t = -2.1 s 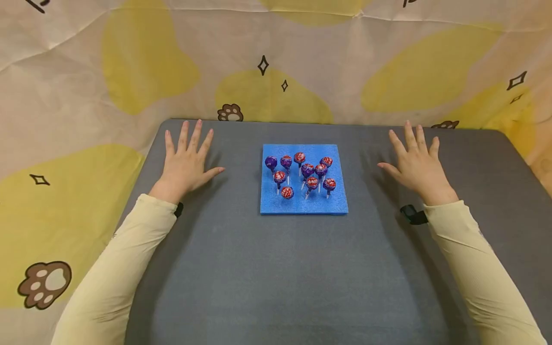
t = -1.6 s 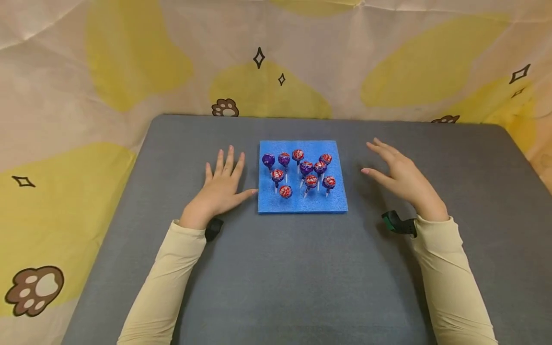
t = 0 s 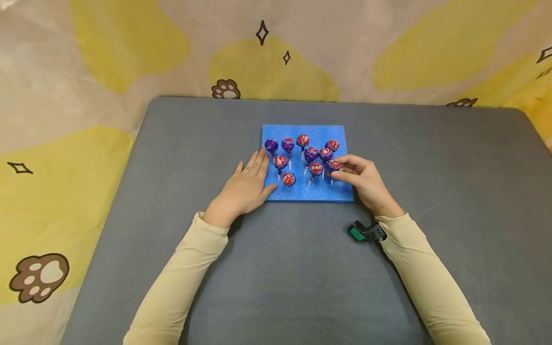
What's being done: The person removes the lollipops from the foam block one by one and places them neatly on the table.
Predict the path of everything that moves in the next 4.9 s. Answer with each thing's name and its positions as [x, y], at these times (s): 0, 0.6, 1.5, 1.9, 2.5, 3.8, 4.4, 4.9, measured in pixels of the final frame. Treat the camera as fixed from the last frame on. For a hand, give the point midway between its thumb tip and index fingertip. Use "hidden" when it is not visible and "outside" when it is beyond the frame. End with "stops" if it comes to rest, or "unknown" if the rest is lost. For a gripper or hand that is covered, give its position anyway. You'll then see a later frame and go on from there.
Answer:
purple and red wrapped lollipop: [333, 169] [337, 168] [359, 152] [365, 152] [364, 152] [363, 152] [366, 157] [366, 157]
right hand: [330, 169] [332, 167] [360, 149] [365, 147] [360, 146] [359, 157] [361, 156] [365, 147]

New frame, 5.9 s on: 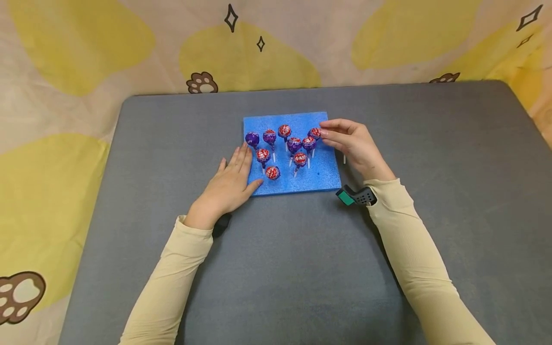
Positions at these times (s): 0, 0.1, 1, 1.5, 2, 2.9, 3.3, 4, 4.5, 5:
purple and red wrapped lollipop: [315, 134] [315, 134] [317, 137] [318, 137] [318, 137] [331, 129] [365, 125] [361, 138] stops
right hand: [318, 129] [315, 130] [314, 135] [314, 134] [314, 135] [333, 122] [365, 118] [360, 129] stops

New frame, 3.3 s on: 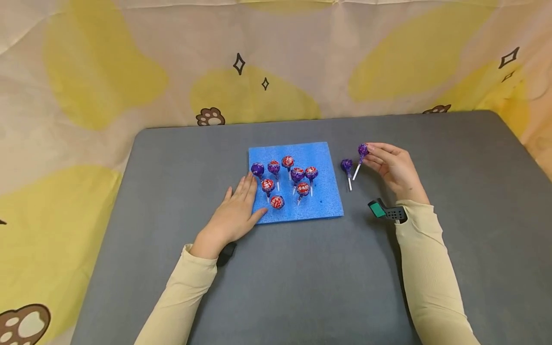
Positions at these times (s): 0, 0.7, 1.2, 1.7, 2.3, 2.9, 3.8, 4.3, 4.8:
purple and red wrapped lollipop: [362, 154] [359, 166] [357, 167] [357, 166] stops
right hand: [363, 146] [358, 156] [355, 157] [356, 156] [366, 149] [359, 146] [320, 164] [312, 169] [309, 171]

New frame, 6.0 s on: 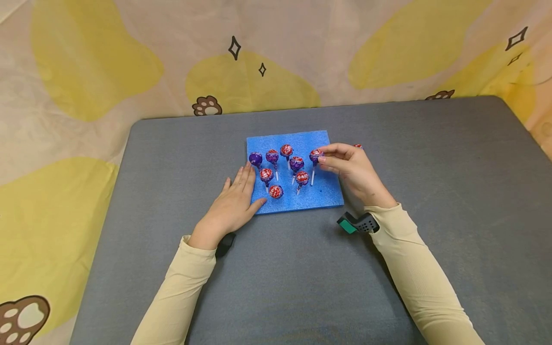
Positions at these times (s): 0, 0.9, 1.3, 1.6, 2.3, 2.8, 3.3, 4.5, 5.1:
purple and red wrapped lollipop: [315, 160] [340, 146] [351, 143] [358, 141] [366, 140] [372, 142] [373, 148] [370, 154] [368, 154]
right hand: [316, 156] [341, 140] [353, 136] [360, 134] [369, 132] [373, 135] [375, 141] [370, 146] [368, 146]

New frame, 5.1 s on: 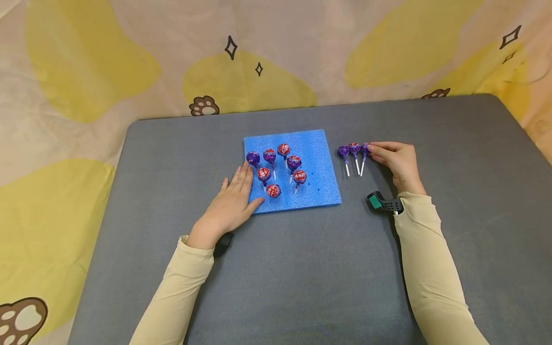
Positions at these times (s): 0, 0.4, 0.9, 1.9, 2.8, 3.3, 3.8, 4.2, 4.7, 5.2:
right hand: [365, 145] [368, 144] [372, 139] [328, 150] [317, 158] [314, 162] [306, 170] [299, 175] stops

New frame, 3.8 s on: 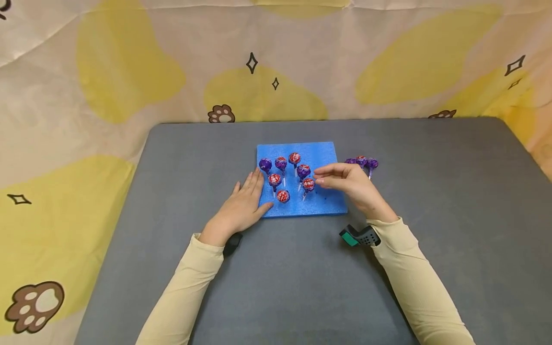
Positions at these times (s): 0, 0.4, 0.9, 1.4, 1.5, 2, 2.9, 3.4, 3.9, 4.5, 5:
purple and red wrapped lollipop: [308, 186] [309, 185] [309, 184] [310, 183] [310, 183] [312, 184] [328, 171] [342, 166] [352, 165] [370, 160] [382, 162]
right hand: [315, 177] [308, 182] [305, 184] [307, 183] [307, 182] [308, 181] [326, 168] [343, 159] [355, 156] [371, 153] [384, 155]

